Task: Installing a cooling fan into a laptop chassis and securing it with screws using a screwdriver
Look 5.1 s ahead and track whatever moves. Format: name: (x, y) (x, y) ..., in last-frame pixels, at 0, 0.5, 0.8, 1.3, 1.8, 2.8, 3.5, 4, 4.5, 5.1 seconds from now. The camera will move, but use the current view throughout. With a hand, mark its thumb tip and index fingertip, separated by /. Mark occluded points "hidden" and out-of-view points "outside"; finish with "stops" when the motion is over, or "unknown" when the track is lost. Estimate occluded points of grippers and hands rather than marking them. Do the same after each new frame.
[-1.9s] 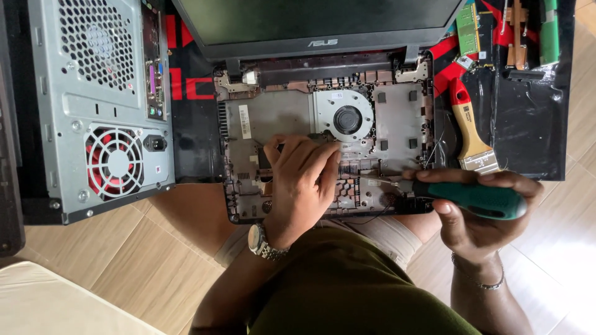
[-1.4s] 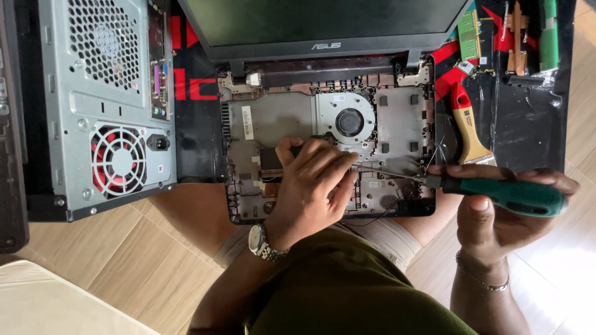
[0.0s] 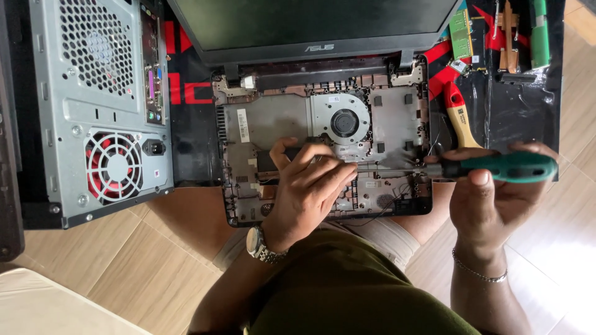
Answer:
green-handled screwdriver: (480, 168) (471, 161) (486, 160) (516, 105) (473, 58) (416, 71) (395, 56) (390, 47) (385, 59) (395, 47)
left hand: (357, 169)/(352, 168) (357, 169)/(351, 167) (360, 172)/(349, 152) (370, 173)/(349, 121) (368, 170)/(349, 121) (368, 173)/(350, 122) stops
right hand: (477, 170)/(516, 150) (476, 164)/(516, 142) (492, 166)/(536, 139) (511, 112)/(504, 99) (452, 69)/(539, 2) (395, 87)/(451, 30) (398, 57)/(415, 0) (404, 49)/outside (395, 61)/(378, 11) (381, 56)/outside

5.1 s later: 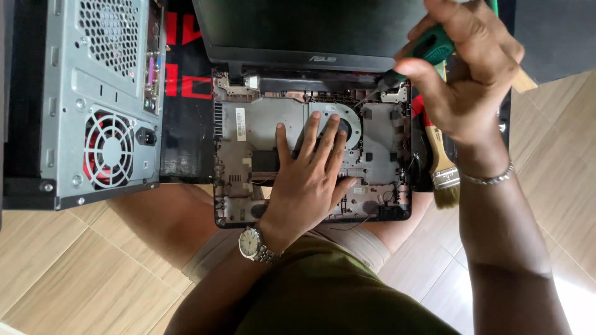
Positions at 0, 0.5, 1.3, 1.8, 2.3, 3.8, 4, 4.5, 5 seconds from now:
green-handled screwdriver: (410, 61) (411, 53) (400, 56) (413, 59) (581, 92) (459, 125) stops
wooden paintbrush with red tip: (441, 158) (441, 158) (441, 158) (441, 158) (441, 158) (439, 161) (442, 171) (425, 151) (406, 196)
left hand: (359, 181)/(344, 131) (357, 180)/(345, 131) (358, 180)/(345, 131) (358, 181)/(346, 134) (358, 181)/(347, 135) (350, 185)/(336, 136) (343, 200)/(332, 147) (345, 193)/(329, 151) (347, 191)/(331, 151)
right hand: (398, 67)/outside (389, 54)/(427, 11) (407, 46)/outside (388, 39)/(414, 22) outside (426, 181)/(440, 166) (422, 186)/(451, 176) (387, 149)/(405, 137) (380, 202)/(376, 191)

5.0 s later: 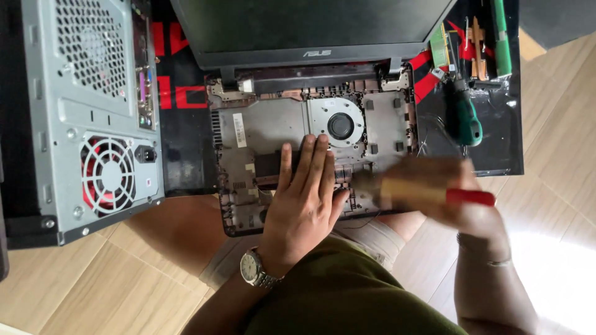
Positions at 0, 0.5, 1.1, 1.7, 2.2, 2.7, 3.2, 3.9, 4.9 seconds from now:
green-handled screwdriver: (464, 107) (464, 107) (464, 107) (464, 107) (464, 107) (464, 107) (464, 107) (495, 168) (424, 128)
wooden paintbrush with red tip: (414, 192) (416, 209) (443, 200) (464, 186) (476, 184) (445, 144) (440, 151) stops
left hand: (352, 189)/(332, 150) (356, 193)/(342, 152) (378, 203)/(356, 152) (379, 200)/(355, 150) (378, 200)/(354, 147) (371, 205)/(341, 149) (364, 166)/(342, 129) (360, 169)/(345, 130) (360, 170)/(354, 129)
right hand: (387, 199)/(382, 187) (406, 210)/(381, 200) (413, 191)/(403, 178) (429, 186)/(417, 171) (418, 197)/(432, 164) (428, 162)/(444, 153) (465, 127)/(489, 112) (530, 186)/(529, 145) (441, 137)/(477, 93)

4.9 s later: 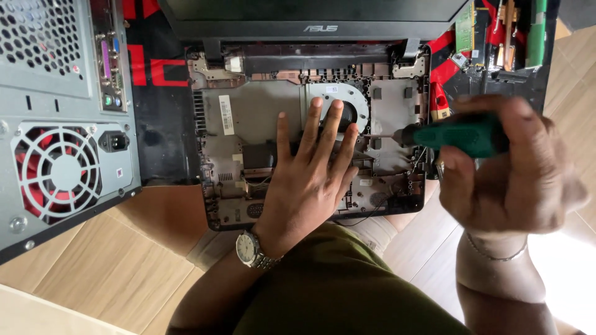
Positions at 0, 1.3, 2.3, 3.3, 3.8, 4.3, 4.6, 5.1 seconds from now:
green-handled screwdriver: (442, 136) (444, 133) (457, 132) (509, 132) (579, 137) (520, 151) (522, 147) (550, 169)
right hand: (463, 151)/(520, 106) (484, 159)/(506, 103) (477, 148)/(518, 86) (522, 130)/(594, 93) outside (551, 135)/(552, 140) (541, 131)/(532, 140) (465, 87)/(467, 85)

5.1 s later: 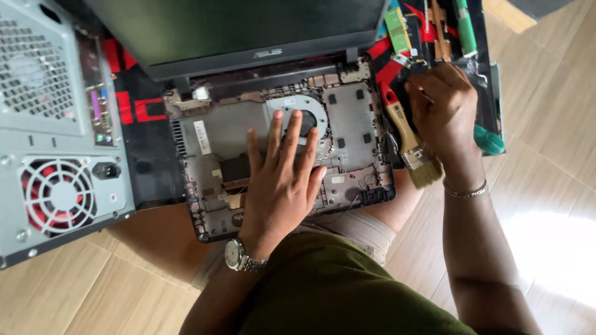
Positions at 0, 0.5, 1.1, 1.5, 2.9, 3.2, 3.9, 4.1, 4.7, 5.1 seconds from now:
green-handled screwdriver: (481, 137) (481, 137) (481, 137) (481, 137) (421, 83) (353, 61) (350, 64) (347, 66) (321, 63) (321, 41)
right hand: (409, 81)/(411, 79) (418, 79)/(415, 75) (412, 88)/(423, 77) (409, 70)/(413, 76) (439, 88)/(477, 43) (361, 74)/(396, 17) (357, 77)/(390, 20) (357, 78)/(388, 21) (331, 62)/(340, 31) (350, 25)/outside

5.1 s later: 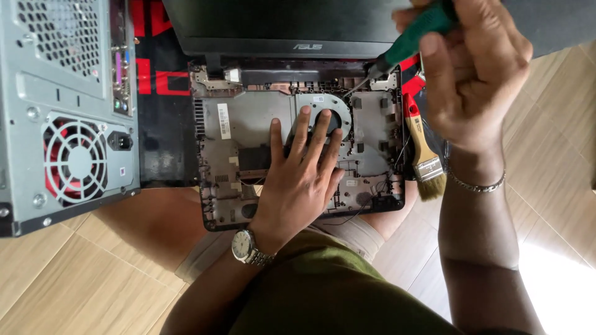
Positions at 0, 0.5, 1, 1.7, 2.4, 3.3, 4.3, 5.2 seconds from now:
green-handled screwdriver: (402, 48) (402, 49) (400, 44) (398, 49) (400, 59) (401, 57) (486, 83) (430, 62)
right hand: (425, 38)/outside (432, 29)/(439, 12) (431, 31)/outside (409, 39)/outside (416, 53)/(426, 7) (416, 54)/(440, 8) (516, 83)/(568, 46) (447, 65)/(487, 26)

